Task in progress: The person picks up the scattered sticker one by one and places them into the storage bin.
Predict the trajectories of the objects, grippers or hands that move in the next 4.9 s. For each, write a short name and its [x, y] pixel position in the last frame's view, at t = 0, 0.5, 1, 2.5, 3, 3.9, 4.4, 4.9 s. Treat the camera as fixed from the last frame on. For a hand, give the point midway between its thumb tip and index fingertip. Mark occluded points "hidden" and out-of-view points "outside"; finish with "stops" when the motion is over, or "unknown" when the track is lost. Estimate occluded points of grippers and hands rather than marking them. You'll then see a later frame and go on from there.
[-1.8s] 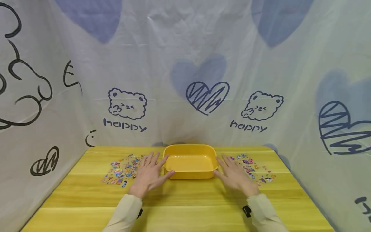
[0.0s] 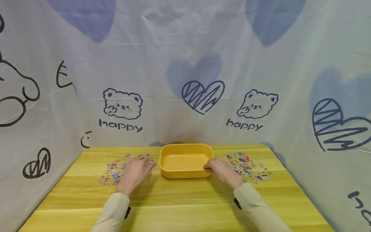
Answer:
clear sheet of colorful stickers: [109, 179] [109, 179] [109, 179] [118, 180] [124, 172] [140, 150] [158, 148] [175, 148]
left hand: [153, 158] [138, 165] [119, 176] [107, 177] [112, 162] [126, 146] [144, 142] [160, 140]

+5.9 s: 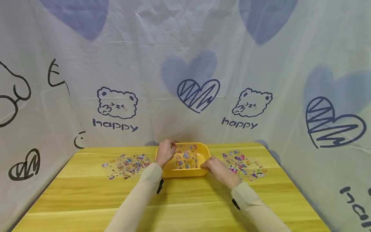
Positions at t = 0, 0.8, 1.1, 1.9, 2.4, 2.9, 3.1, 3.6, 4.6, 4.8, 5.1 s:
left hand: [175, 145] [178, 153] [177, 153] [168, 151] [164, 151] [153, 154] [149, 155] [139, 157] [119, 163] [114, 164] [111, 164]

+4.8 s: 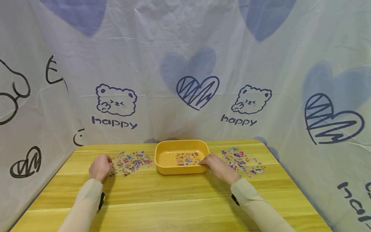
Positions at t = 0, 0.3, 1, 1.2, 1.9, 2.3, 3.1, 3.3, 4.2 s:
clear sheet of pastel stickers: [117, 164] [117, 164] [117, 164] [116, 164] [115, 164] [115, 162] [125, 144] [129, 140] [169, 143]
left hand: [114, 161] [111, 161] [112, 162] [111, 164] [109, 164] [105, 161] [113, 141] [117, 139] [156, 137]

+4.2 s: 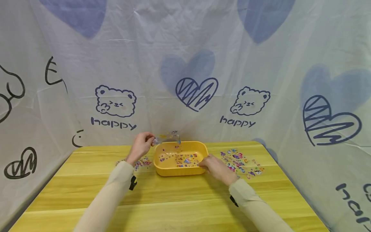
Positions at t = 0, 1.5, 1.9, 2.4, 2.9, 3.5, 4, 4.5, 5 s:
clear sheet of pastel stickers: [168, 144] [183, 160] stops
left hand: [155, 138] [169, 149] [163, 146] [154, 147] [143, 150] [130, 152] [120, 159] [120, 162] [122, 163]

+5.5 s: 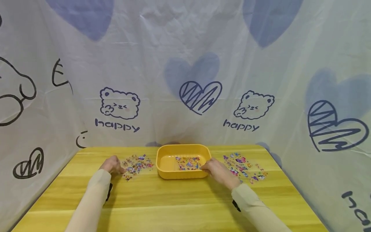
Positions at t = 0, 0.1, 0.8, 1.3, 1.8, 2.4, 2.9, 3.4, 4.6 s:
clear sheet of brownish stickers: [130, 166] [130, 166] [130, 167] [129, 167] [129, 158] [136, 142] [147, 140] [167, 148] [179, 162]
left hand: [124, 165] [125, 166] [123, 164] [120, 162] [118, 149] [123, 138] [134, 136] [153, 138] [166, 155]

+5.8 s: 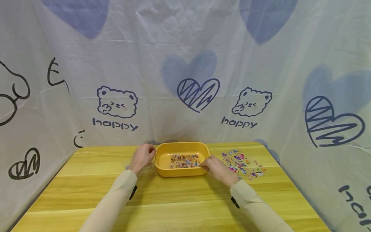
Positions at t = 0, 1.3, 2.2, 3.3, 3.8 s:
clear sheet of pink and blue stickers: [139, 163] [139, 163] [139, 163] [139, 158] [139, 151]
left hand: [157, 149] [133, 161] [132, 165] [129, 154] [129, 146]

